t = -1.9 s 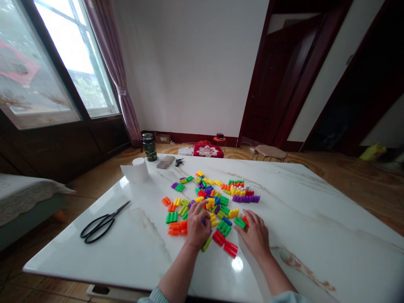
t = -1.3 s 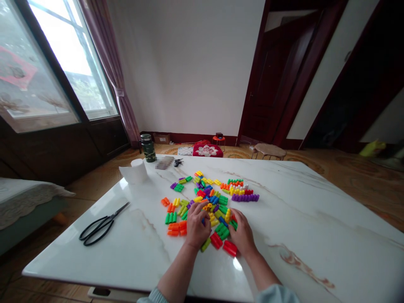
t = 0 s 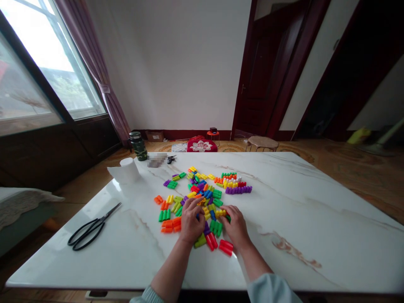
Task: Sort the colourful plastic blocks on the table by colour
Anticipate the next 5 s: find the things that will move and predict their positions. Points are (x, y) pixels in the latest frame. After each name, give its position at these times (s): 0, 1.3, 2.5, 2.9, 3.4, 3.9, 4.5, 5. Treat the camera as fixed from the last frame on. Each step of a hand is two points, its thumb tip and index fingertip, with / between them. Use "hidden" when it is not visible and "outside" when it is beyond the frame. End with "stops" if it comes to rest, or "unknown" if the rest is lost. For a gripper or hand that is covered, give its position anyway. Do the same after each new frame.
green plastic block: (227, 219) (230, 228) stops
yellow plastic block: (220, 214) (239, 203) (228, 208) stops
yellow plastic block: (193, 170) (193, 170) (193, 170) (193, 170) (195, 172) (196, 176) stops
left hand: (199, 213)/(205, 216) (201, 212)/(208, 213) (199, 210)/(205, 205) (184, 180)/(194, 168) (187, 181)/(198, 174) (189, 188)/(198, 176) (189, 183)/(197, 178) (192, 181)/(197, 177)
right hand: (224, 215)/(219, 209) (240, 206)/(241, 203) (238, 210)/(232, 208) stops

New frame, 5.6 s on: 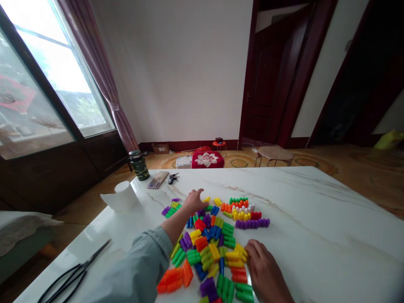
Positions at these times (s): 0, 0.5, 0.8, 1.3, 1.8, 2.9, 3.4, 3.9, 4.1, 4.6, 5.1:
orange plastic block: (239, 275) (239, 275) (239, 275) (239, 275) hidden (237, 273) (238, 277) (239, 279) (238, 278) (244, 282) (211, 242)
yellow plastic block: (206, 200) (201, 192) (192, 205) (199, 262) (214, 275) hidden hidden hidden hidden hidden hidden
left hand: (207, 205)/(203, 192) (202, 196)/(203, 193) (200, 207)/(197, 207) (196, 267)/(196, 260) (205, 282)/(212, 272) outside/(216, 276) outside (212, 297)/(211, 268) (210, 280)/(211, 258) (210, 274)/(209, 259) (212, 276)/(209, 256)
right hand: (251, 256)/(244, 252) (254, 259)/(243, 250) (254, 258)/(244, 252) (255, 255)/(250, 245) (217, 277)/(208, 265) (228, 274)/(233, 245) (233, 276)/(234, 258) (233, 277)/(232, 264) (234, 277)/(231, 263) (241, 277)/(239, 276) (209, 238)/(205, 233)

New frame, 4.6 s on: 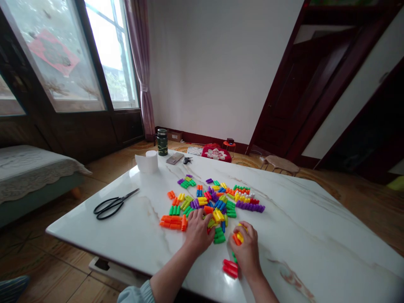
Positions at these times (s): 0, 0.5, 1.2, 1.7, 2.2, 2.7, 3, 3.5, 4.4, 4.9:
red plastic block: (230, 268) (230, 268) (231, 257) (227, 254) (229, 254) (228, 255) (223, 245) (217, 231) stops
orange plastic block: (236, 240) (216, 208) hidden hidden hidden hidden hidden hidden hidden hidden
green plastic block: (219, 236) (219, 236) (219, 236) (222, 242) (224, 241) (223, 244) (225, 235) hidden hidden hidden
olive green plastic block: hidden hidden hidden (215, 228) (213, 227) (212, 226) (212, 225) (211, 223) (214, 211) hidden
left hand: (213, 226)/(214, 217) (214, 229)/(214, 216) (214, 227)/(210, 219) (215, 232)/(219, 223) (212, 229)/(217, 221) (212, 230)/(215, 219) (211, 229)/(215, 218) (212, 228)/(214, 217) (215, 217)/(218, 205) (185, 227)/(185, 212)
right hand: (235, 235)/(234, 233) (216, 204)/(213, 201) (225, 249)/(226, 230) (221, 246)/(221, 232) (224, 244)/(222, 231) (222, 245)/(218, 233) (222, 234)/(219, 227) (235, 222)/(241, 214) (227, 226)/(230, 219) (227, 226)/(229, 220)

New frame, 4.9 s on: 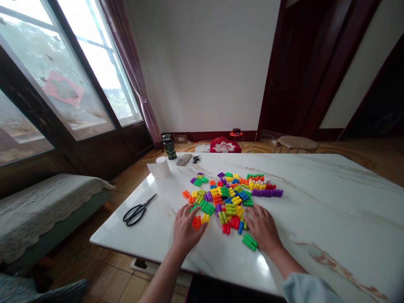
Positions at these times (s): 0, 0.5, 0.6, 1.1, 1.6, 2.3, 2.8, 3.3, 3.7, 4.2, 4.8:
orange plastic block cluster: (193, 221) (201, 224) (205, 216) (221, 201) (221, 201) (225, 203) (224, 205) (224, 205) (224, 205) (225, 209) (225, 209)
left hand: (204, 222)/(202, 209) (206, 224)/(204, 219) (211, 215)/(208, 211) (214, 207)/(218, 197) (217, 204)/(218, 201) (220, 206)/(222, 204) (217, 211)/(223, 204) (218, 211)/(223, 205) (218, 211)/(223, 205) (216, 218)/(225, 203) (194, 202)/(191, 196)

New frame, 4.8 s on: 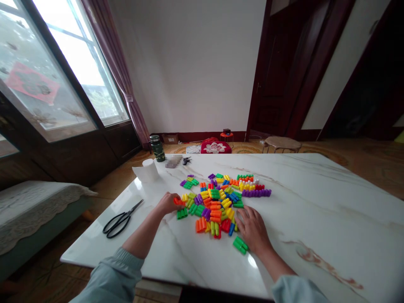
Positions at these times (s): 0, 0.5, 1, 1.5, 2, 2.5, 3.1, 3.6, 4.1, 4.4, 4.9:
olive green plastic block: (221, 215) (221, 215) (221, 215) (221, 215) (221, 215) (221, 215) (219, 216) (255, 200) (250, 198) stops
left hand: (183, 207)/(181, 201) (183, 209)/(185, 197) (185, 200)/(187, 197) (209, 197)/(210, 188) (219, 233)/(219, 213) (205, 205)/(203, 196) (205, 207)/(207, 200) (205, 207)/(207, 200) (205, 207)/(207, 200) (205, 207)/(207, 200) (200, 205)/(202, 199)
right hand: (237, 217)/(237, 211) (237, 217)/(237, 211) (237, 217)/(237, 212) (237, 217)/(238, 211) (237, 217)/(238, 211) (237, 217)/(237, 212) (224, 222)/(217, 211) (252, 203)/(253, 201) (256, 200)/(251, 196) (256, 197)/(254, 193) (246, 212)/(244, 214)

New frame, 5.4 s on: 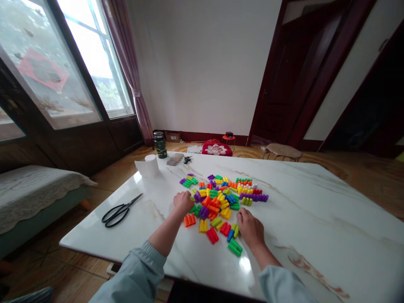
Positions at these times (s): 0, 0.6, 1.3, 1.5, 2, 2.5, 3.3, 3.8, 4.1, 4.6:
olive green plastic block: (215, 221) (222, 219) (231, 217) (233, 215) (230, 219) (243, 211) (256, 203) stops
left hand: (191, 201)/(191, 198) (221, 217)/(227, 214) (226, 224)/(234, 223) (226, 221)/(231, 220) (228, 223)/(231, 225) (224, 219)/(228, 218) (222, 218)/(228, 220) (223, 219)/(228, 220) (207, 205)/(215, 204) (191, 197)/(198, 193)
right hand: (241, 214)/(239, 216) (232, 219)/(232, 211) (229, 224)/(226, 209) (236, 218)/(231, 208) (229, 223)/(225, 212) (246, 213)/(243, 209) (260, 205)/(257, 198) (241, 215)/(240, 218) stops

